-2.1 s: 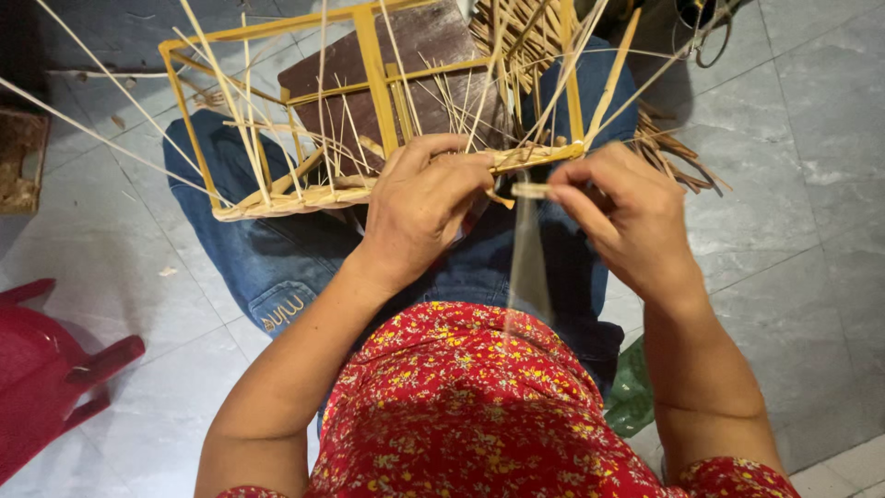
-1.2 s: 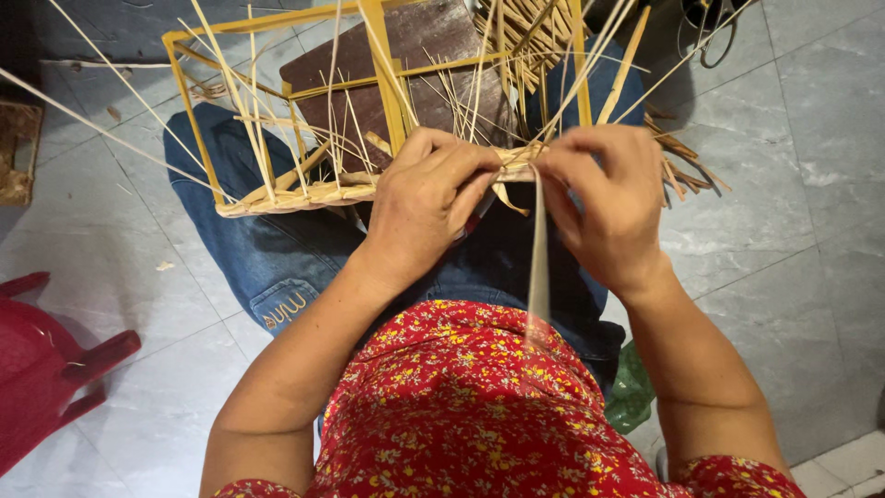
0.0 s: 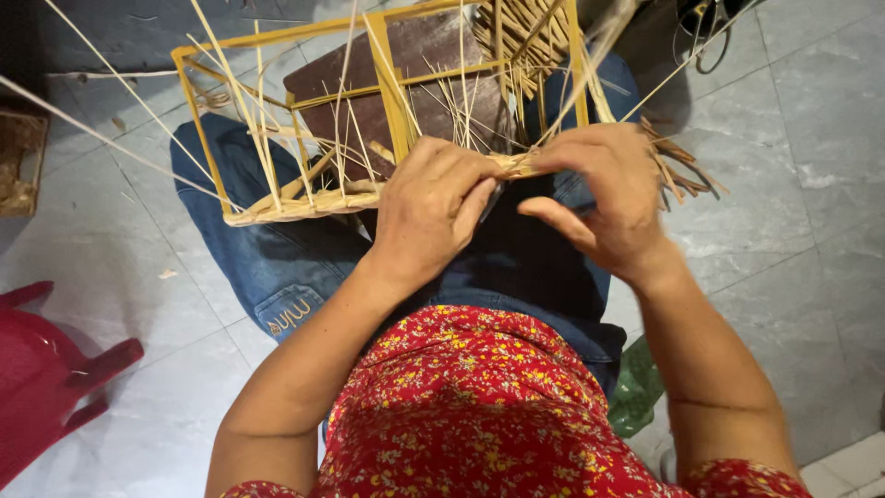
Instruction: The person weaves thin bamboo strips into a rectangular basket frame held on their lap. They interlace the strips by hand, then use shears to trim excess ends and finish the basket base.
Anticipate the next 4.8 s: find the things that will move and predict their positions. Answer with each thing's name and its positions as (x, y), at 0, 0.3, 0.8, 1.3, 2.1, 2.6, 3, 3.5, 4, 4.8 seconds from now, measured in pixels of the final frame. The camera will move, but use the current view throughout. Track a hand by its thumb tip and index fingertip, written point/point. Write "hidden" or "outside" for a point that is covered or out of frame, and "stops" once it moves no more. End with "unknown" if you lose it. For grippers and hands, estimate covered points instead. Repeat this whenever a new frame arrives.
flat pale weaving strip: (517, 166) (559, 194) (509, 114) (582, 51) (507, 35) (507, 43) (554, 57) (566, 70) (572, 73) (583, 64)
left hand: (493, 183)/(492, 171) (490, 172)/(485, 165) (503, 191)/(498, 182) (496, 170)/(485, 174) (501, 165)/(487, 176) (503, 168)/(490, 175) (504, 171)/(494, 171) (498, 168)/(490, 167) (497, 172)/(491, 164) (500, 189)/(495, 168)
right hand: (524, 203)/(551, 167) (574, 203)/(579, 191) (558, 100)/(530, 81) (614, 136)/(588, 129) (651, 2)/(652, 8) (581, 28)/(577, 34) unknown

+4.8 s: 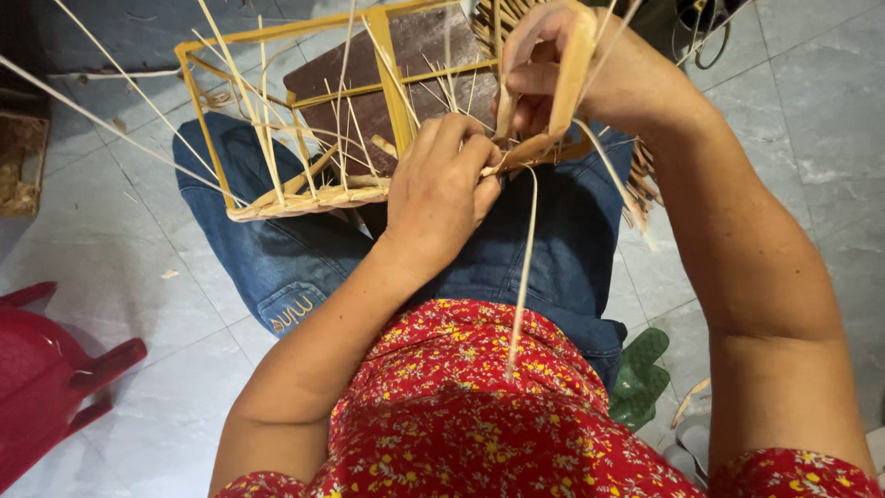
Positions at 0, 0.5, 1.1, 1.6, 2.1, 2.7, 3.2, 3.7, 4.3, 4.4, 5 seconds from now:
flat pale weaving strip: (577, 48) (550, 61) (526, 72) (521, 68) (492, 71) (566, 310) (534, 308) (479, 293) (482, 185) (450, 65) (566, 38)
left hand: (495, 179)/(489, 158) (492, 175)/(481, 140) (485, 178)/(481, 143) (502, 173)/(485, 155) (500, 160)/(486, 156) (498, 156)/(478, 156) (491, 157)/(480, 148) (492, 174)/(487, 153) (490, 149)/(484, 139) (491, 143)/(483, 138) (489, 158)/(485, 150)
right hand: (505, 88)/(511, 90) (493, 162)/(496, 147) (489, 165)/(482, 137) (508, 164)/(491, 147) (519, 201)/(528, 185) (630, 388)/(618, 384) (521, 239)/(512, 257) (551, 200)/(518, 215) (519, 120)/(489, 96) (514, 92)/(495, 67) (565, 26)/(550, 45)

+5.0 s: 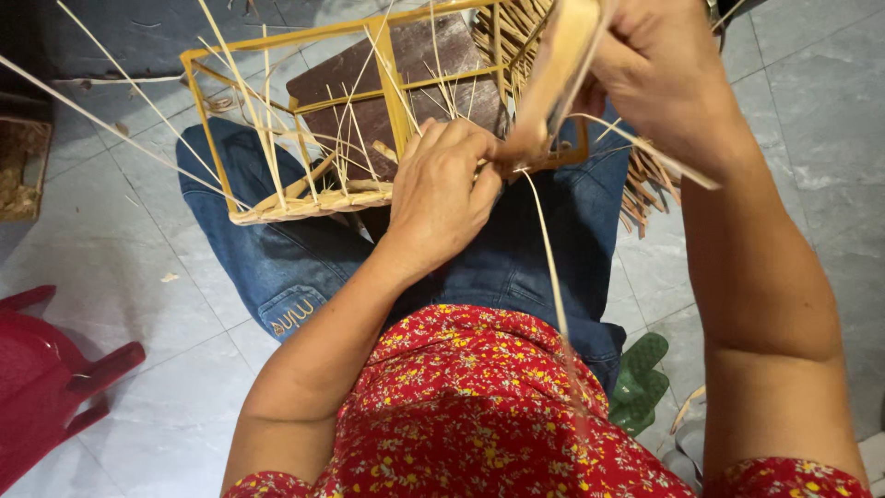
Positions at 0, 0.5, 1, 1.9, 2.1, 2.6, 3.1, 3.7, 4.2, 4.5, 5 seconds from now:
flat pale weaving strip: (567, 48) (532, 64) (544, 86) (506, 80) (500, 72) (558, 239) (561, 216) (543, 225) (491, 36) (486, 32) (573, 61)
left hand: (490, 165)/(486, 157) (497, 172)/(488, 161) (503, 179)/(493, 147) (500, 168)/(486, 165) (498, 164)/(480, 167) (500, 158)/(485, 154) (496, 167)/(506, 137) (502, 178)/(506, 165) (501, 139)/(483, 152) (511, 142)/(497, 149) (513, 178)/(505, 154)
right hand: (566, 37)/(551, 56) (527, 133)/(518, 117) (527, 152)/(523, 130) (590, 147)/(583, 152) (534, 186)/(515, 194) (677, 256)/(663, 249) (565, 227)/(558, 249) (555, 241)/(531, 255) (554, 155)/(530, 156) (524, 94)/(501, 77) (582, 34)/(562, 61)

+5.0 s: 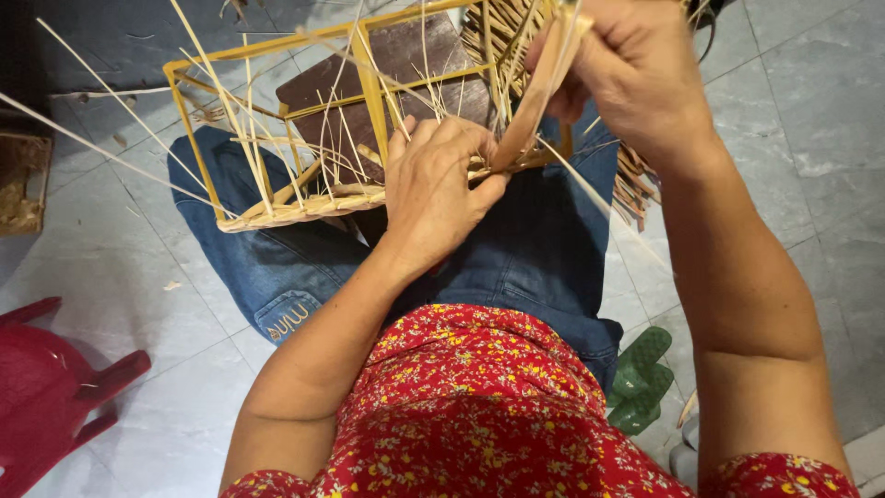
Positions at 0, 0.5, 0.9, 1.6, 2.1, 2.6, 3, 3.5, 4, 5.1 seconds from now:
flat pale weaving strip: (553, 62) (543, 86) (518, 106) (521, 90) (523, 257) (534, 236) (567, 236) (436, 119) (519, 46) (558, 73)
left hand: (502, 179)/(493, 156) (497, 186)/(488, 149) (494, 190)/(484, 137) (503, 164)/(494, 161) (506, 159)/(488, 148) (509, 175)/(496, 150) (507, 196)/(516, 166) (504, 172)/(493, 159) (514, 148)/(501, 159) (526, 196)/(505, 146)
right hand: (561, 35)/(543, 62) (517, 141)/(516, 123) (498, 160)/(504, 134) (545, 173)/(536, 176) (543, 325)/(533, 322) (538, 230)/(529, 252) (569, 240)/(562, 264) (527, 170)/(533, 148) (559, 142)/(535, 129) (559, 71)/(547, 64)

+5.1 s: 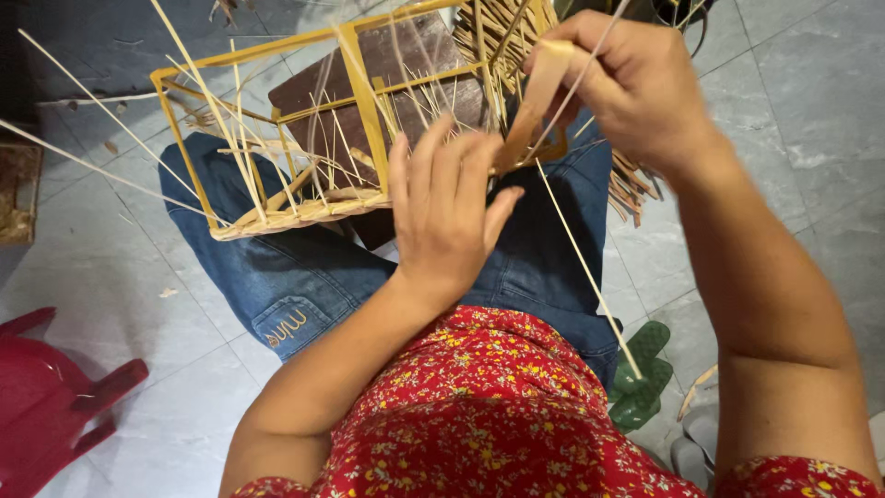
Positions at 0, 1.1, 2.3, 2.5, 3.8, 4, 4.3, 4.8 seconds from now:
flat pale weaving strip: (549, 69) (541, 96) (550, 216) (595, 232) (524, 231) (546, 150) (568, 47) (555, 107)
left hand: (521, 194)/(498, 144) (516, 177)/(499, 143) (511, 155)/(494, 155) (513, 155)/(494, 162) (511, 180)/(501, 167) (512, 153)/(494, 145) (520, 138)/(510, 144) (524, 179)/(510, 152)
right hand: (550, 67)/(538, 61) (516, 155)/(521, 124) (582, 263)/(575, 271) (660, 289)/(635, 285) (545, 166)/(544, 145) (549, 176)/(555, 158) (577, 147)/(550, 139) unknown

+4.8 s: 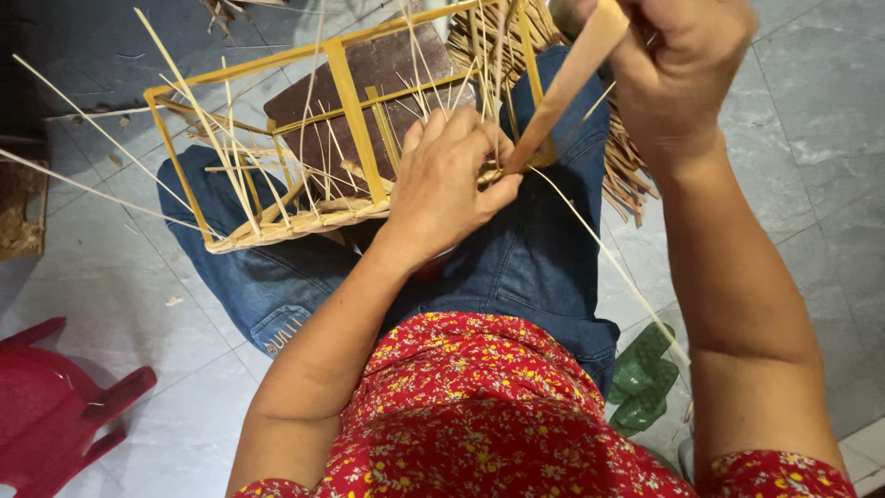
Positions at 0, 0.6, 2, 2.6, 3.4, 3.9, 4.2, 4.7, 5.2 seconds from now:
flat pale weaving strip: (544, 112) (534, 172) (512, 156) (554, 230) (508, 63) (557, 69) (557, 101) (541, 136) (532, 139)
left hand: (516, 183)/(501, 157) (504, 184)/(494, 139) (518, 168)/(489, 152) (522, 163)/(494, 156) (511, 150)/(503, 157) (529, 235)/(531, 210) (511, 178)/(512, 151) (514, 176)/(512, 146) (515, 183)/(500, 151)

